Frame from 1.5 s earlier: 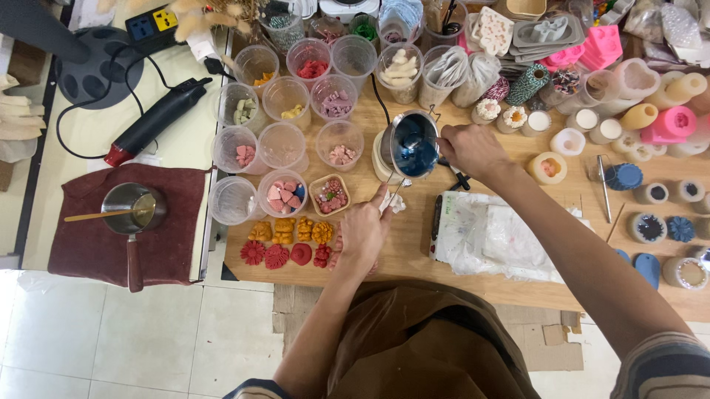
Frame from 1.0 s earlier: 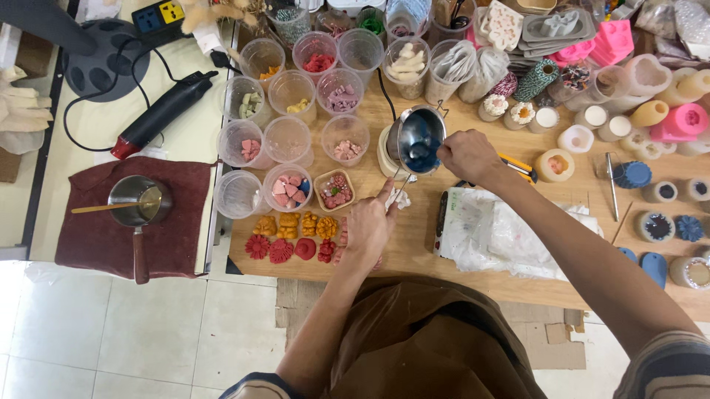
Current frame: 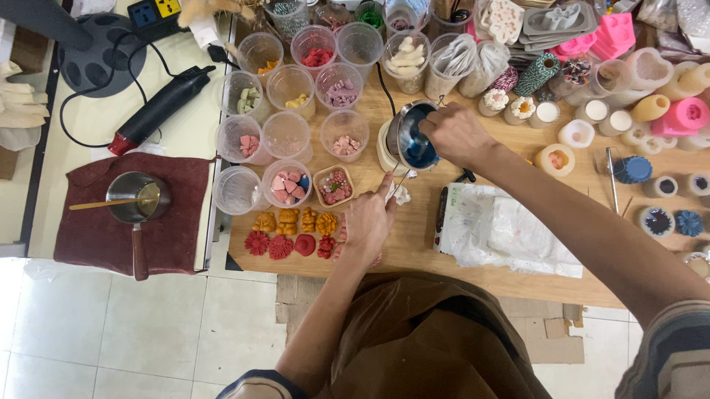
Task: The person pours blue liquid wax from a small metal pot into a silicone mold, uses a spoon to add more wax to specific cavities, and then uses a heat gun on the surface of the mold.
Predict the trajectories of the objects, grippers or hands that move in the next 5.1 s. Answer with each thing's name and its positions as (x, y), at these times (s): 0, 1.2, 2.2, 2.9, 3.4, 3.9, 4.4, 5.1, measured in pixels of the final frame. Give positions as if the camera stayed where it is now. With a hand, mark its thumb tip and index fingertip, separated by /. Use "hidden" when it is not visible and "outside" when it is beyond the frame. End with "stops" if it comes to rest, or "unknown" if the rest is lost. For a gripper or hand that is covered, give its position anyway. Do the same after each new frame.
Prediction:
thin black stirring spoon: (422, 133) (424, 133) (441, 132) (435, 146) (433, 138) (436, 152) (436, 153) (459, 177)
right hand: (435, 135)/(431, 130) (431, 133)/(429, 129) (448, 126)/(444, 124) (446, 151)/(452, 152) (439, 139)/(447, 139) (445, 160)/(449, 157) (447, 161)/(451, 160) (459, 128)/(464, 128)

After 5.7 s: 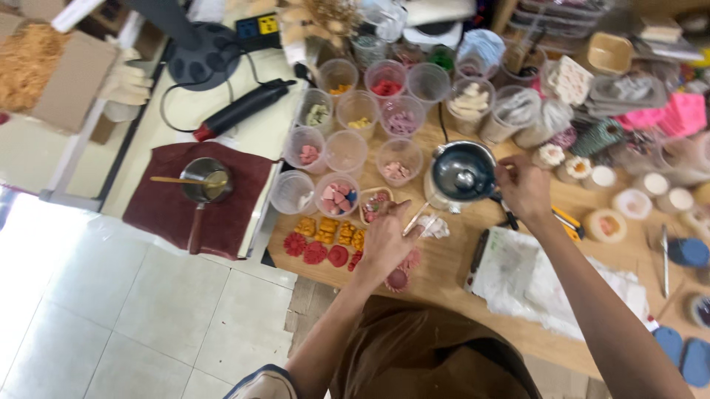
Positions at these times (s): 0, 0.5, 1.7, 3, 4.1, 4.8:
black heat gun with red nozzle: (242, 109) (239, 113) (471, 231) (571, 270) (614, 191) (603, 198)
left hand: (420, 226)/(408, 201) (249, 127)/(231, 107) (435, 221)/(431, 190) (477, 241)/(456, 197) (439, 212)/(423, 192) (436, 210)/(422, 194)
right hand: (499, 167)/(503, 164) (512, 175)/(525, 175) (436, 276)/(485, 216) (555, 284)/(587, 260) (641, 183)/(649, 177) (644, 193)/(647, 192)

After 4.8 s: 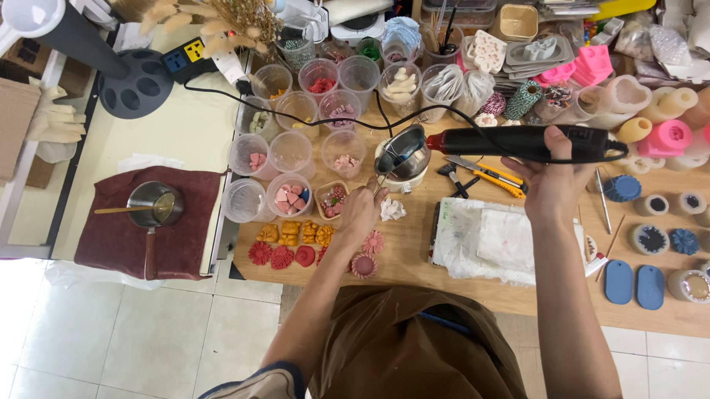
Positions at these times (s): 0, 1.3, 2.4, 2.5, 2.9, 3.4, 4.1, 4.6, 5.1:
black heat gun with red nozzle: (524, 143) (517, 148) (514, 119) (513, 117) (514, 113) (504, 116) (435, 105) (430, 111) (426, 110)
right hand: (553, 130)/(558, 129) (550, 137)/(551, 138) (531, 102)/(540, 103) (528, 97)/(533, 99) (524, 92)/(528, 94) (511, 98)/(525, 95) (420, 101)/(443, 93) (414, 106)/(439, 98) (422, 98)/(430, 99)

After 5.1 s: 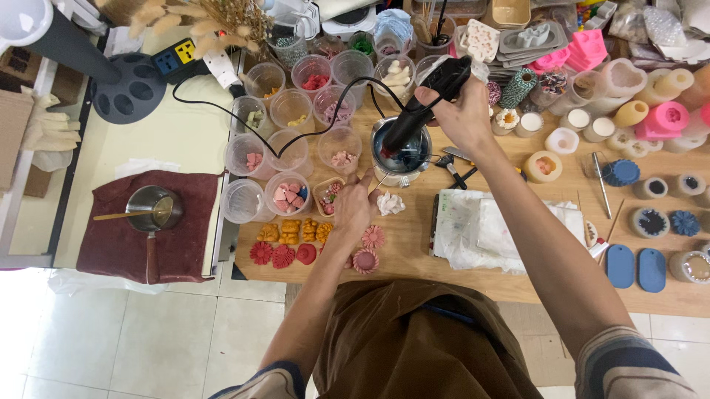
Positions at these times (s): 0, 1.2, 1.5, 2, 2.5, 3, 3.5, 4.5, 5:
black heat gun with red nozzle: (424, 103) (432, 104) (434, 111) (432, 111) (431, 109) (442, 102) (442, 102) (443, 103) (438, 110)
right hand: (419, 91)/(427, 92) (423, 99)/(442, 93) (431, 101)/(447, 104) (430, 100)/(441, 102) (428, 99)/(444, 99) (428, 96)/(447, 91) (428, 97)/(451, 91) (429, 99)/(452, 82) (438, 95)/(452, 98)

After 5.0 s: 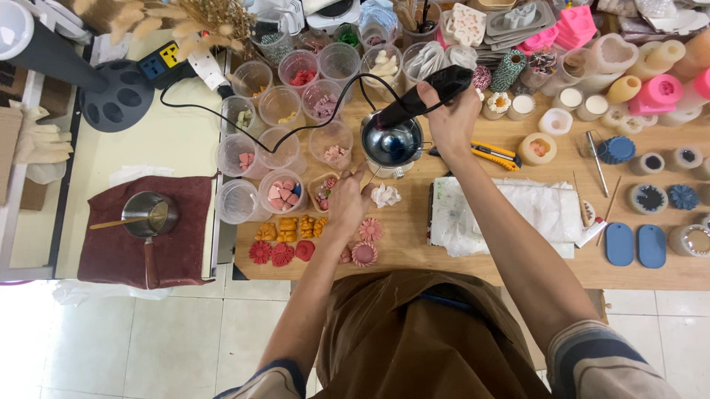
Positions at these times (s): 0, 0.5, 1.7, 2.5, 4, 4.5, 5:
black heat gun with red nozzle: (422, 98) (418, 99) (408, 100) (397, 91) (175, 139) (174, 129) (174, 129)
pale pink silicone mold with flower cavities: (466, 24) (466, 24) (466, 24) (466, 24) (466, 24) (453, 26) (507, 90)
left hand: (371, 188)/(362, 162) (365, 186)/(359, 161) (364, 170)/(355, 149) (394, 87)/(383, 67) (210, 119)/(182, 96) (342, 176)/(334, 164) (361, 187)/(348, 168)
right hand: (421, 83)/(435, 85) (427, 78)/(434, 81) (409, 86)/(417, 86) (379, 100)/(397, 65) (461, 80)/(469, 76) (445, 48)/(461, 23) (507, 120)/(531, 78)

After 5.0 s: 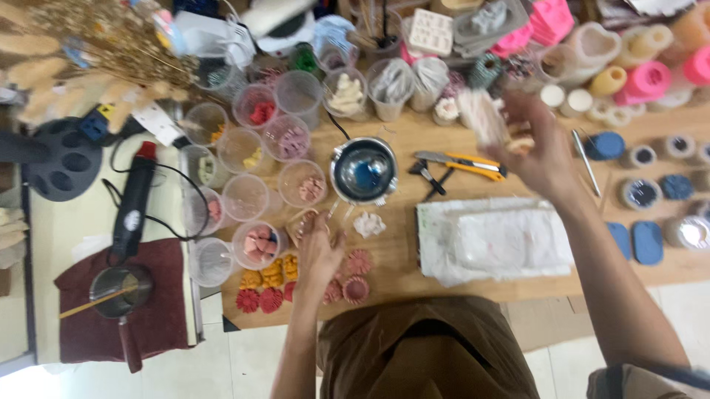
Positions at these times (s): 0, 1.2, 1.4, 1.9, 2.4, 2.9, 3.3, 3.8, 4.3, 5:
pale pink silicone mold with flower cavities: (484, 117) (494, 240) stops
thin black stirring spoon: (440, 182) (429, 188) (446, 176) (391, 163) (365, 169) (384, 161) (452, 149) (593, 230) (617, 228) (511, 167)
left hand: (341, 231)/(325, 211) (339, 229)/(323, 209) (343, 219)/(326, 200) (334, 191)/(315, 186) (328, 222)/(319, 216) (322, 239)/(315, 235) (328, 248)/(320, 240) (332, 246)/(321, 235) (342, 228)/(328, 219) (355, 222)/(345, 234)
right hand: (487, 152)/(508, 105) (446, 181)/(436, 172) (459, 178)/(445, 166) (407, 158)/(402, 153) (386, 170)/(379, 165) (402, 155)/(399, 152) (469, 150)/(468, 142) (612, 239)/(612, 231) (638, 236)/(638, 228) (532, 163)/(525, 161)

